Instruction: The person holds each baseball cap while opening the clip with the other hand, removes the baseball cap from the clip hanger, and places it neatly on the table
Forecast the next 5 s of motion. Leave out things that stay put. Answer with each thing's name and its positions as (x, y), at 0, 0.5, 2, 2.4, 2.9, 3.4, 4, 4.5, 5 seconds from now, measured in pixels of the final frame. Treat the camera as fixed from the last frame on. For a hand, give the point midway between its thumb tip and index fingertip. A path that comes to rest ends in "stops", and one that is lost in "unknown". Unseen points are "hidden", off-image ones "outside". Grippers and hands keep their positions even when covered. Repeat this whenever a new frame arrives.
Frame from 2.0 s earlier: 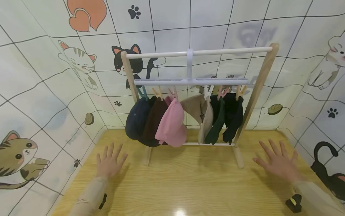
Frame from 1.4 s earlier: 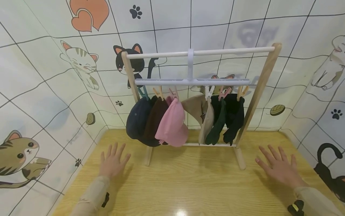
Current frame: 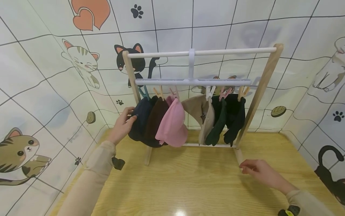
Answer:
navy baseball cap: (139, 120) (143, 125) (161, 149) (164, 152) (164, 153) (161, 151) (149, 150) (151, 152) (153, 159)
left hand: (138, 112) (145, 122) (166, 139) (168, 143) (169, 143) (169, 144) (162, 148) (163, 149) (160, 151)
right hand: (243, 169) (231, 170) (160, 117) (156, 117) (155, 116) (156, 114) (152, 117) stops

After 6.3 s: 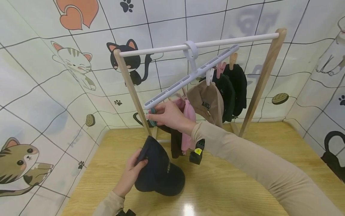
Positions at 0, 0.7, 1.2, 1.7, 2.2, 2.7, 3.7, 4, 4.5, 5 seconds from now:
navy baseball cap: (158, 170) (155, 177) (155, 177) (153, 176) (152, 188) stops
brown baseball cap: (176, 143) (176, 143) (176, 143) (176, 143) (176, 143) (176, 143) (155, 133) (159, 133) (168, 132) (170, 131)
lavender clip hanger: (194, 75) (193, 75) (190, 77) (185, 78) (185, 78) (185, 78) (188, 80) (190, 81) (192, 79) (195, 78)
left hand: (151, 158) (140, 163) (140, 162) (137, 158) (142, 145) (157, 140) (170, 134) (174, 130) (177, 133) (180, 133)
right hand: (150, 115) (149, 115) (148, 119) (157, 119) (167, 118) (180, 96) (174, 93) (174, 93) (177, 94) (176, 105)

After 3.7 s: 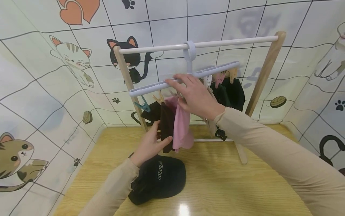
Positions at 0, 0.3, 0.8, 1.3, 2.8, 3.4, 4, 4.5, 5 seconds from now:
brown baseball cap: (165, 123) (168, 122) (172, 123) (174, 125) (178, 129) (174, 128) (177, 134) (180, 151) (173, 156)
lavender clip hanger: (189, 77) (191, 77) (193, 76) (196, 75) (194, 75) (192, 75) stops
left hand: (171, 129) (175, 126) (178, 128) (181, 128) (187, 133) (180, 131) (180, 127) (173, 140) (166, 143)
right hand: (175, 89) (175, 89) (179, 90) (178, 101) (169, 100) (167, 99) stops

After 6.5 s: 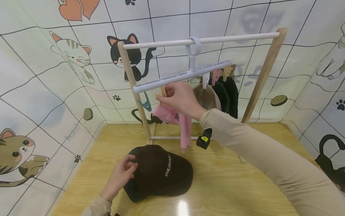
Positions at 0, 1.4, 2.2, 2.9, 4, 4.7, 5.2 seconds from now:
brown baseball cap: (161, 170) (172, 167) stops
pink baseball cap: (179, 120) (179, 120) (170, 111) (179, 115) (184, 118) (186, 122) (183, 128)
lavender clip hanger: (191, 74) (186, 71) (185, 71) (192, 71) (199, 73) stops
left hand: (139, 162) (161, 133) (169, 112) (184, 101) (190, 109) (193, 112) (190, 115)
right hand: (162, 98) (193, 73) (199, 74) (208, 72) (188, 85) (183, 87) (179, 86)

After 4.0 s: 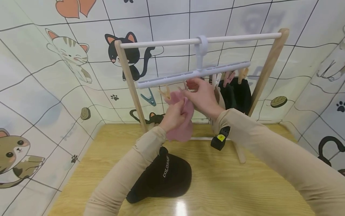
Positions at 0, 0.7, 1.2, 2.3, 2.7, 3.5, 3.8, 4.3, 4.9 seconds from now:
pink baseball cap: (182, 120) (184, 124) (180, 131) (186, 162) (178, 163) (169, 166) (169, 170) stops
left hand: (188, 111) (192, 114) (188, 117) (188, 141) (175, 139) (157, 148) (154, 161) (151, 166) (143, 160)
right hand: (186, 86) (182, 88) (178, 87) (180, 88) (176, 96) (186, 113) (199, 110) (218, 83) (223, 85)

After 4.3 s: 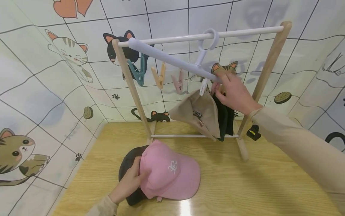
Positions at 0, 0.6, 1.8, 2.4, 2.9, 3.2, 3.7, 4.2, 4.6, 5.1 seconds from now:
beige baseball cap: (200, 114) (200, 114) (200, 114) (195, 105) (190, 118) (188, 120) (187, 125) (192, 128) (189, 128) (183, 128)
lavender clip hanger: (195, 69) (194, 69) (188, 72) (185, 72) (188, 71) (186, 71) (184, 71) (186, 72) stops
left hand: (151, 165) (144, 158) (196, 124) (208, 114) (194, 113) (190, 114) (191, 115) (196, 116) (198, 111) (189, 114)
right hand: (218, 80) (224, 82) (224, 79) (219, 80) (221, 81) (218, 86) (207, 90) (203, 87) (200, 87) (196, 83)

